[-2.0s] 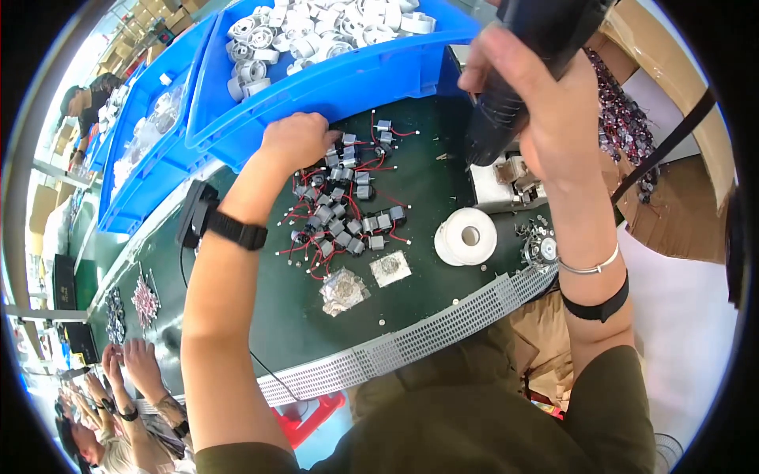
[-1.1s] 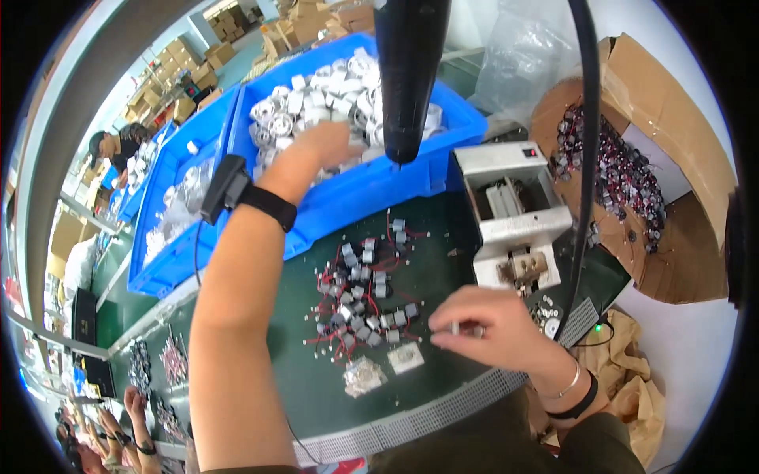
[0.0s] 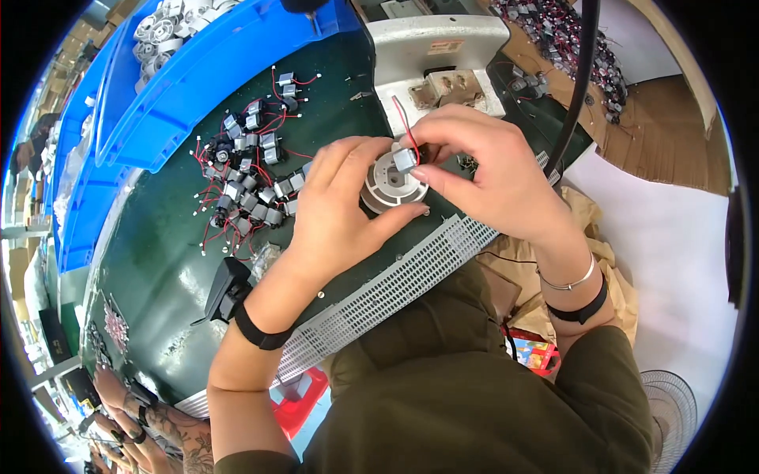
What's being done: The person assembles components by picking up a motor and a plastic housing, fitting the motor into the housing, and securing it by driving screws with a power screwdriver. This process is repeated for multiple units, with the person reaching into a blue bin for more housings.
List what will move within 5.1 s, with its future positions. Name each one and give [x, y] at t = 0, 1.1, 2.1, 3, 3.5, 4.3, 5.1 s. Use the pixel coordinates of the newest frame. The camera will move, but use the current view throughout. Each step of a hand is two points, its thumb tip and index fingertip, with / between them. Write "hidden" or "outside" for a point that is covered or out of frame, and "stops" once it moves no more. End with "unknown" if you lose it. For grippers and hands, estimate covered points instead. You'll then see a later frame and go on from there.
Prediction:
black power screwdriver: [305, 5] [305, 5] [525, 64] [540, 79] [540, 89] [476, 82] [484, 73]
round white plastic housing: [394, 184] [397, 175] [409, 173] [396, 173] stops
small motor with red wires: [406, 159] [401, 173] [393, 177] [394, 179] [392, 178] [394, 175] [400, 173]
left hand: [408, 210]/[394, 147] [412, 210]/[412, 166] [383, 183]/[389, 173] [399, 207]/[401, 191] [379, 199]/[377, 183] [399, 206]/[389, 177] [412, 206]/[400, 177]

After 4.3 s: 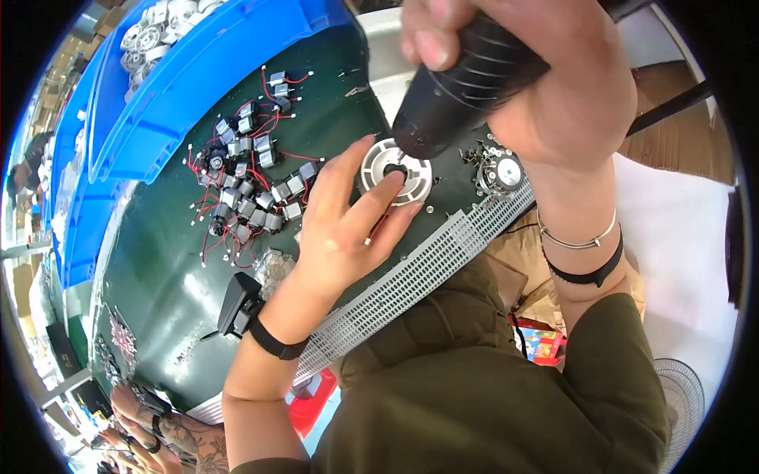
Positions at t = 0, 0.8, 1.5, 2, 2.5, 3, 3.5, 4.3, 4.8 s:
black power screwdriver: [477, 73] [482, 64] [511, 25] [391, 7] [374, 1] outside stops
round white plastic housing: [396, 173] [401, 173] [392, 176] [130, 232] [90, 321] [90, 321] hidden hidden hidden
small motor with red wires: [395, 174] [401, 173] [396, 174] [145, 217] hidden hidden hidden hidden hidden
small motor with red wires: hidden hidden hidden hidden hidden [258, 163] [428, 181] [468, 117] [412, 149]
left hand: [402, 206]/[390, 178] [415, 205]/[402, 177] [414, 205]/[393, 180] [153, 219]/[129, 205] [251, 118]/[246, 115] [236, 130]/[246, 122] outside [383, 197]/[416, 165] [392, 217]/[391, 185]
right hand: outside outside [331, 74]/outside outside outside [266, 200]/[244, 149] [366, 214]/[346, 193] [462, 152]/[462, 90] [425, 164]/[408, 132]

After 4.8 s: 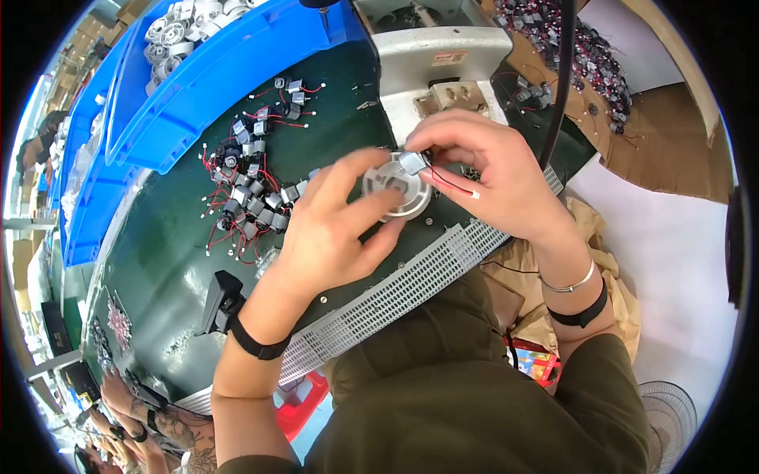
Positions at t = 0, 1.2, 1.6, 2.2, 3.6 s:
black power screwdriver: [318, 5] [318, 5] [398, 24] [505, 77] hidden
small motor with red wires: [414, 161] [404, 179] [400, 174] [391, 189] [395, 187]
left hand: [392, 224]/[393, 194] [406, 213]/[403, 170] [396, 192]/[400, 154] [371, 210]/[383, 195] [381, 208]/[396, 188]

